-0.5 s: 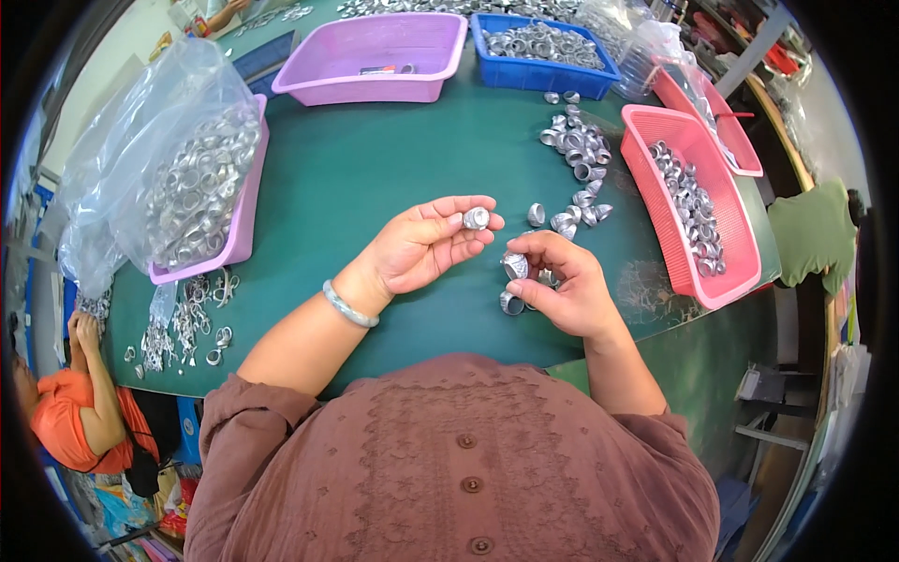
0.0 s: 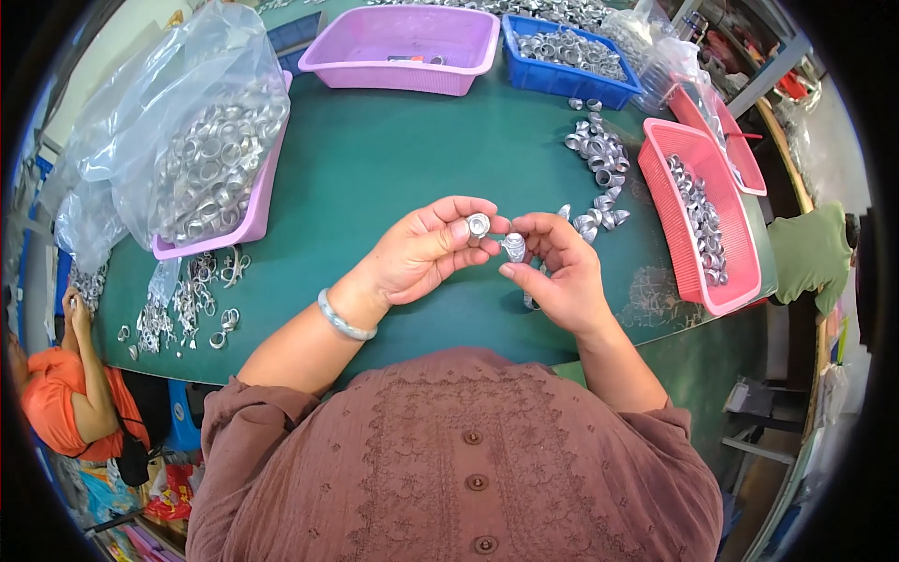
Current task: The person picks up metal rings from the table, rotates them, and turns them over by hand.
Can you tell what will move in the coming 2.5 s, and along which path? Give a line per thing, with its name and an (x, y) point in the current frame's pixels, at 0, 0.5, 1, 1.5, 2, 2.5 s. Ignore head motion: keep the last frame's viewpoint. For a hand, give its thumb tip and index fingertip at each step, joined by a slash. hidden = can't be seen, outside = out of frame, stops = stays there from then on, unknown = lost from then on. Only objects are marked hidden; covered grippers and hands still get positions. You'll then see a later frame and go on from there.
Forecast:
silver metal ring: (478, 225) (459, 236) (457, 235) (447, 229) (445, 224) (440, 225)
silver metal ring: (514, 247) (495, 240) (484, 238) (477, 236) stops
left hand: (464, 220)/(491, 206) (450, 239)/(469, 216) (449, 243)/(463, 217) (436, 226)/(454, 222) (415, 210)/(455, 224) (438, 231)/(447, 208)
right hand: (508, 269)/(513, 226) (486, 261)/(498, 225) (477, 262)/(487, 221) (487, 250)/(478, 217) (496, 242)/(476, 215) (484, 251)/(490, 189)

